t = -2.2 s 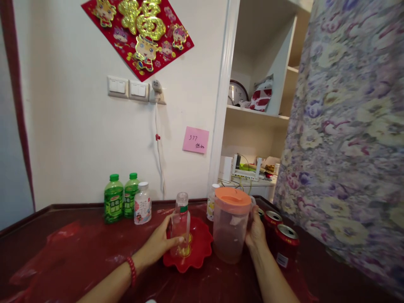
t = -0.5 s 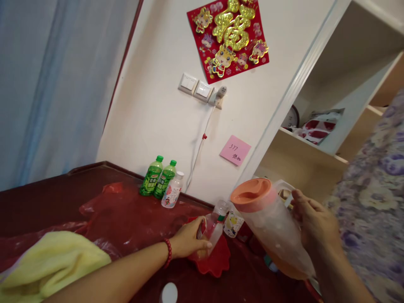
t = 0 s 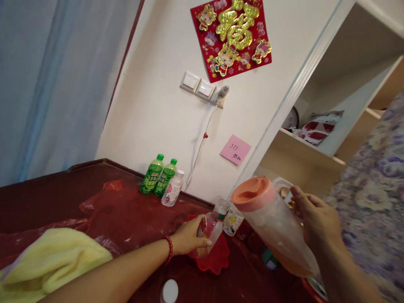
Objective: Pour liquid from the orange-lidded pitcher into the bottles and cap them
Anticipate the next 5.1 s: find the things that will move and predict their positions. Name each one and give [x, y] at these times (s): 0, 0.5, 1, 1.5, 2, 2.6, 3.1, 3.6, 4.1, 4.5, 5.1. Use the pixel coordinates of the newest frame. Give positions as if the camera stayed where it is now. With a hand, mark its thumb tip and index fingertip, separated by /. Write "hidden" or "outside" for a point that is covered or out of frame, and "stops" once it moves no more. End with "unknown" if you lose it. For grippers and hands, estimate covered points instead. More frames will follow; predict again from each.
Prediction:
orange-lidded pitcher: [274, 225] [275, 224] [273, 222] [273, 222] [273, 221] [273, 220] [274, 219] stops

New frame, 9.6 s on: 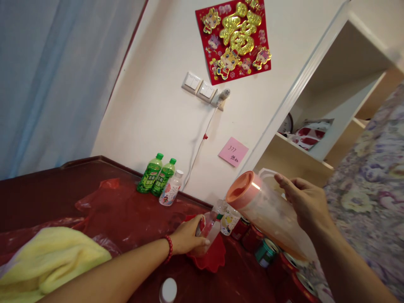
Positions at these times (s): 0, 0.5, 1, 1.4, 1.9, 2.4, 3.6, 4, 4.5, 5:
orange-lidded pitcher: [271, 215] [271, 215] [272, 216] [270, 217] [269, 221] [267, 241] [263, 263] stops
white bottle cap: [168, 290] [168, 290] [168, 290] [168, 290] [168, 290] [168, 290] [168, 290] [168, 290] [167, 295] [226, 218]
left hand: [207, 244]/[206, 225] [207, 244]/[206, 225] [206, 243]/[206, 224] [207, 243]/[206, 226] [206, 242]/[207, 224] [209, 238]/[208, 215] [213, 240]/[211, 218] stops
right hand: [275, 174]/[286, 193] [274, 175]/[283, 192] [275, 176]/[285, 194] [274, 176]/[283, 195] [275, 182]/[281, 197] [300, 225]/[293, 240] [283, 253]/[275, 253] [185, 294]/[182, 287] outside/[169, 297] [226, 225]/[225, 218]

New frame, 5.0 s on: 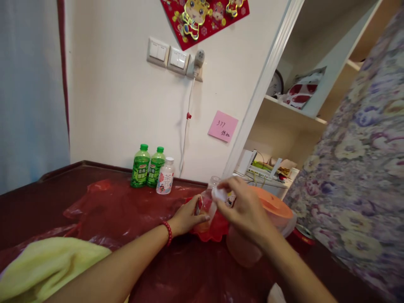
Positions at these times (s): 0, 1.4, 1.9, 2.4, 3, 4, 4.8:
white bottle cap: [219, 194] [215, 180] [216, 178] [216, 178] [214, 179] [215, 180] [211, 179]
right hand: [216, 201]/[215, 195] [211, 180]/[212, 178] [215, 178]/[211, 175] [213, 179]/[210, 173] [208, 180]/[212, 175] [216, 183]/[207, 176] [209, 180]/[209, 175]

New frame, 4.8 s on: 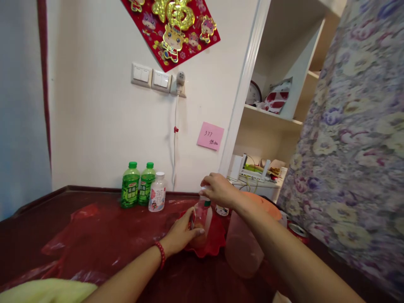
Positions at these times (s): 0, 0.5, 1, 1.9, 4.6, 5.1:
clear bottle with green neck label: [201, 221] [202, 220] [202, 205] outside hidden hidden
white bottle cap: [205, 190] [206, 191] [200, 172] [338, 243] hidden hidden
left hand: [203, 231]/[200, 208] [207, 229]/[203, 207] [208, 213]/[202, 198] outside/[272, 246] [161, 192]/[155, 175] [159, 198]/[154, 179]
right hand: [201, 193]/[201, 187] [202, 189]/[204, 184] [220, 214]/[218, 203] [326, 271]/[317, 248] unknown

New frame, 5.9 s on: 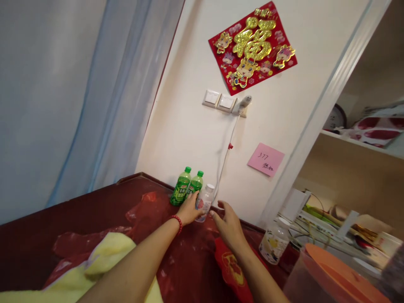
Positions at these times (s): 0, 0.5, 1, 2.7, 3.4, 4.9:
orange-lidded pitcher: [328, 280] [328, 280] [328, 280] [328, 280] [328, 280] outside
small bottle with pink cartoon label: [204, 205] [210, 203] [242, 214] [241, 211] [242, 238] [244, 241]
white bottle cap: [210, 187] [215, 192] [264, 216] hidden outside outside
left hand: [204, 212]/[200, 192] [212, 214]/[206, 196] [234, 224]/[246, 202] [247, 212]/[238, 192] [246, 244]/[239, 219] [244, 246]/[242, 224]
right hand: [213, 211]/[216, 201] [215, 205]/[218, 198] [278, 230]/[278, 216] unknown

